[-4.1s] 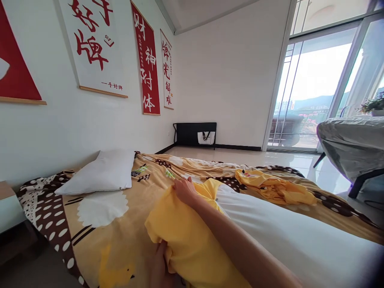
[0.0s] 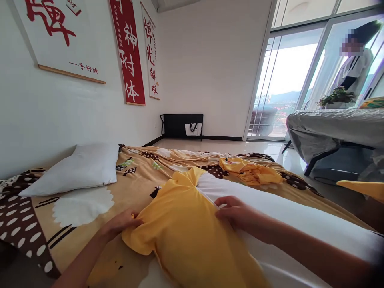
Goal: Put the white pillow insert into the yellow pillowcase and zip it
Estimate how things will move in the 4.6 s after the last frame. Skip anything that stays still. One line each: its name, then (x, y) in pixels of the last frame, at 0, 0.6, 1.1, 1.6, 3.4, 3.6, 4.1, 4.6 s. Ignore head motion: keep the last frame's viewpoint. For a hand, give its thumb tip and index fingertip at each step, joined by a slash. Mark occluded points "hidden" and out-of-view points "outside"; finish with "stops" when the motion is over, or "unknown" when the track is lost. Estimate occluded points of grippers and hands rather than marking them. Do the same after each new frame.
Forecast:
yellow pillowcase: (189, 228) (188, 227) (179, 235) (177, 234) (172, 224) (172, 226) (170, 231) (186, 210)
left hand: (146, 222)/(144, 224) (132, 217)/(135, 216) unknown
right hand: (215, 215)/(213, 210) (217, 205)/(215, 203) (157, 211)/(153, 214) (149, 211)/(149, 216) (142, 209)/(141, 210) (143, 206)/(141, 207) (136, 210)/(136, 211) (186, 241)/(183, 236)

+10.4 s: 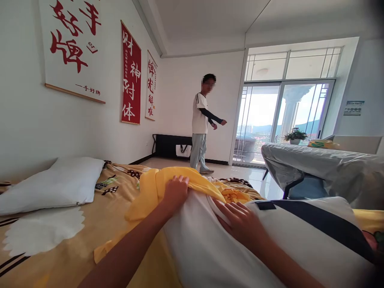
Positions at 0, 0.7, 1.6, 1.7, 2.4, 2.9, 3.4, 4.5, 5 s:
yellow pillowcase: (153, 196) (161, 210) (178, 201) (168, 195) (167, 207) (172, 211) (156, 215) (148, 216) (166, 190)
long white pillow insert: (258, 244) (263, 244) (265, 247) (264, 252) (250, 248) (250, 235) (247, 233) (243, 240) (251, 230)
left hand: (189, 184)/(190, 184) (206, 232)/(210, 230) (123, 163)/(123, 174) (120, 158)/(121, 168) (151, 168)/(158, 167) (174, 181)/(167, 183) (134, 183)/(141, 183) (146, 186)/(146, 190) (149, 162)/(142, 168)
right hand: (218, 214)/(213, 202) (187, 179)/(189, 180) unknown

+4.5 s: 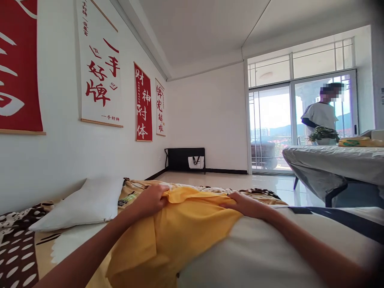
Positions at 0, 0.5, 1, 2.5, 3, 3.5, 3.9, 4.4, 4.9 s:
yellow pillowcase: (171, 228) (185, 202) (188, 215) (183, 208) (168, 209) (179, 208) (187, 211) (192, 207) (193, 211)
long white pillow insert: (267, 252) (274, 242) (274, 244) (274, 245) (280, 242) (285, 238) (294, 239) (280, 243) (270, 245)
left hand: (167, 198)/(167, 203) (167, 177)/(161, 182) (174, 190)/(180, 185) (189, 217)/(191, 203) (199, 195)/(206, 188) (224, 199)/(230, 194) (247, 203)/(248, 196) (177, 198)/(178, 179) (171, 171)/(170, 176)
right hand: (220, 201)/(227, 207) (227, 175)/(240, 185) (234, 191)/(238, 195) (226, 203)/(222, 188) (236, 203)/(241, 201) (243, 213)/(246, 204) (237, 216)/(235, 216) (238, 213)/(240, 208) (246, 228)/(242, 219)

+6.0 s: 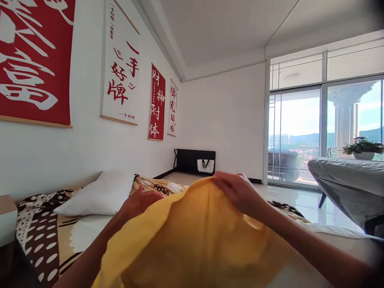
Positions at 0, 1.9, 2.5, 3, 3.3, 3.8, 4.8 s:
yellow pillowcase: (195, 240) (187, 236) (190, 242) (192, 235) (197, 232) (200, 221) (200, 231)
long white pillow insert: (324, 256) (297, 247) stops
left hand: (146, 180)/(163, 194) (166, 194)/(161, 200) unknown
right hand: (208, 185)/(218, 199) (208, 215)/(217, 224) (222, 219)/(226, 224) (206, 198)/(214, 209) (201, 199)/(204, 209) (217, 185)/(222, 196) (203, 198)/(204, 204)

